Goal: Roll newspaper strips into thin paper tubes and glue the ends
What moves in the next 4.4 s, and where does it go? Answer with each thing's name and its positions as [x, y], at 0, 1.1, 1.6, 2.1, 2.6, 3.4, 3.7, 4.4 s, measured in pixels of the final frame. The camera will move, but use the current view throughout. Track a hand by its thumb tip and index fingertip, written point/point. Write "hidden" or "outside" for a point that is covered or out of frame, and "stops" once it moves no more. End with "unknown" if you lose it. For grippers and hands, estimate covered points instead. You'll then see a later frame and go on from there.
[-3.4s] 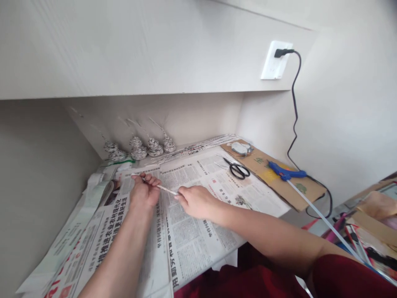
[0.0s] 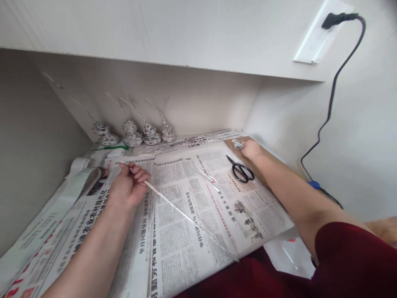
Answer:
long thin rolled paper tube: [179, 211] [185, 208] [192, 217] [181, 207] [192, 221] [183, 218] [183, 217] [185, 225]
left hand: [122, 162]/[131, 167] [106, 164]/[116, 167] [107, 165]/[116, 167] [113, 163]/[123, 165] [114, 161]/[122, 164] [116, 159]/[124, 163] [104, 161]/[113, 163] [99, 162]/[107, 162]

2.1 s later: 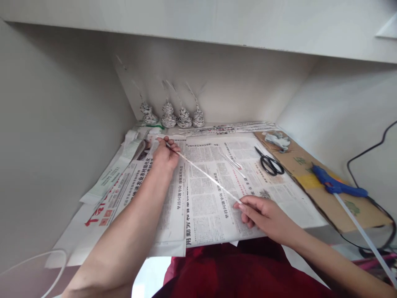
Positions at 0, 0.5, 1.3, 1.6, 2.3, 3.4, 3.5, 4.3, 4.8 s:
long thin rolled paper tube: [214, 180] [224, 193] [215, 189] [216, 189] [218, 195] [216, 195] [216, 194] [215, 194] [213, 192]
left hand: [160, 136]/[168, 138] [161, 135]/[168, 138] [163, 133]/[170, 137] [155, 133]/[162, 136] [151, 133]/[158, 134] [155, 133]/[162, 135] [155, 134]/[162, 135] [161, 135]/[167, 136] [162, 134]/[169, 136]
right hand: [240, 206]/[240, 214] [224, 192]/[216, 200] [205, 175]/[202, 185] [226, 200]/[226, 200] [250, 222]/[253, 228] [233, 214]/[234, 219] [230, 209]/[233, 218] [211, 186]/[207, 196] [209, 183]/[208, 193]

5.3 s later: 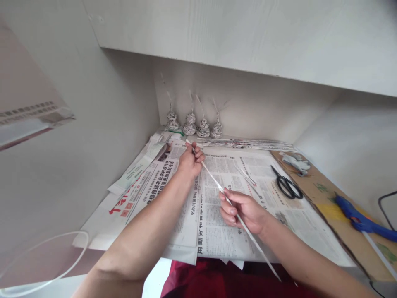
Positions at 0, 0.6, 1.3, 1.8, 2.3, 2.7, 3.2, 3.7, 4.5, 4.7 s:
long thin rolled paper tube: [230, 203] [239, 203] [249, 207] [250, 211] [257, 216] stops
left hand: [188, 142]/[195, 144] [198, 145]/[204, 148] [215, 152]/[219, 154] [221, 157]/[225, 158] [224, 160]/[227, 160] stops
right hand: [224, 187]/[221, 198] [219, 177]/[219, 184] [226, 171]/[225, 182] [229, 172]/[227, 182] [229, 174]/[229, 183] [231, 174]/[229, 183] stops

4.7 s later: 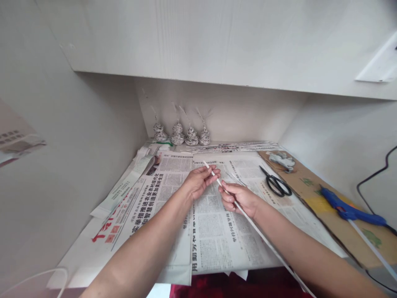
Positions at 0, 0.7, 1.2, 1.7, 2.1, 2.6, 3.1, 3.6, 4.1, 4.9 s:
long thin rolled paper tube: [251, 223] [246, 219] [246, 220] [244, 219] [244, 221] [242, 221] [247, 230] [250, 234] [252, 236] [250, 230]
blue hot glue gun: [344, 209] [344, 209] [344, 209] [344, 209] [344, 209] [344, 209] [348, 209] [361, 195] [298, 192] [261, 194]
left hand: [212, 170]/[215, 167] [212, 171]/[215, 168] [212, 170]/[215, 168] [215, 173]/[217, 169] [218, 175]/[220, 174] [219, 176]/[219, 175] [220, 177]/[221, 175] [222, 179]/[221, 176] [231, 183]/[227, 179] [234, 183]/[229, 177]
right hand: [221, 182]/[221, 191] [222, 182]/[221, 194] [221, 185]/[219, 197] [213, 170]/[217, 169] [213, 167]/[216, 170] [231, 177]/[231, 181] [364, 218]/[352, 209] [361, 203]/[350, 189] [297, 206]/[283, 203] [258, 206]/[254, 206]

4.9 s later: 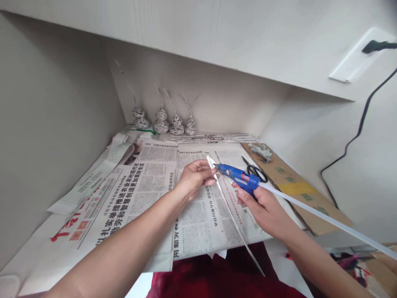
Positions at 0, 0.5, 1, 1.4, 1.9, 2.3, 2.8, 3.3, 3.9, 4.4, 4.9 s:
long thin rolled paper tube: [231, 214] [232, 215] [233, 215] [233, 215] [233, 215] [234, 215] [234, 215] [237, 219] [237, 218] [238, 218] [239, 221]
blue hot glue gun: [243, 180] [242, 180] [245, 180] [247, 181] [250, 182] [244, 181] [247, 181] [294, 183] [313, 190] [310, 190] [321, 189]
right hand: [240, 192]/[236, 192] [240, 191]/[241, 200] [242, 193]/[240, 197] [244, 193]/[242, 197] [247, 195]/[243, 196] [241, 192]/[236, 187] [245, 193]/[241, 185] [301, 193]/[294, 182] [327, 198]/[313, 188] [326, 204]/[310, 183] [278, 190]/[272, 186]

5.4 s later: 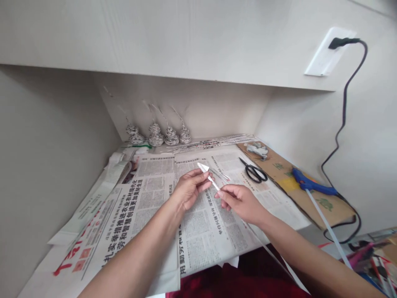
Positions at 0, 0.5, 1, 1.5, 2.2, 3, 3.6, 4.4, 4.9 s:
long thin rolled paper tube: [245, 223] [243, 221] [243, 220] [240, 219] [238, 217] [232, 205] [255, 177] hidden hidden
left hand: [209, 174]/[208, 170] [209, 174]/[207, 171] [208, 173]/[208, 171] [207, 172]/[205, 171] [207, 172]/[205, 166] [186, 159]/[184, 161] [201, 169]/[197, 170] [190, 160]/[188, 167] [197, 167]/[191, 177]
right hand: [220, 193]/[219, 200] [220, 198]/[223, 201] [221, 198]/[225, 204] [225, 195]/[224, 207] [226, 197]/[222, 210] [255, 228]/[258, 237] [253, 166]/[253, 171] [210, 162]/[208, 165] [228, 161]/[225, 163]

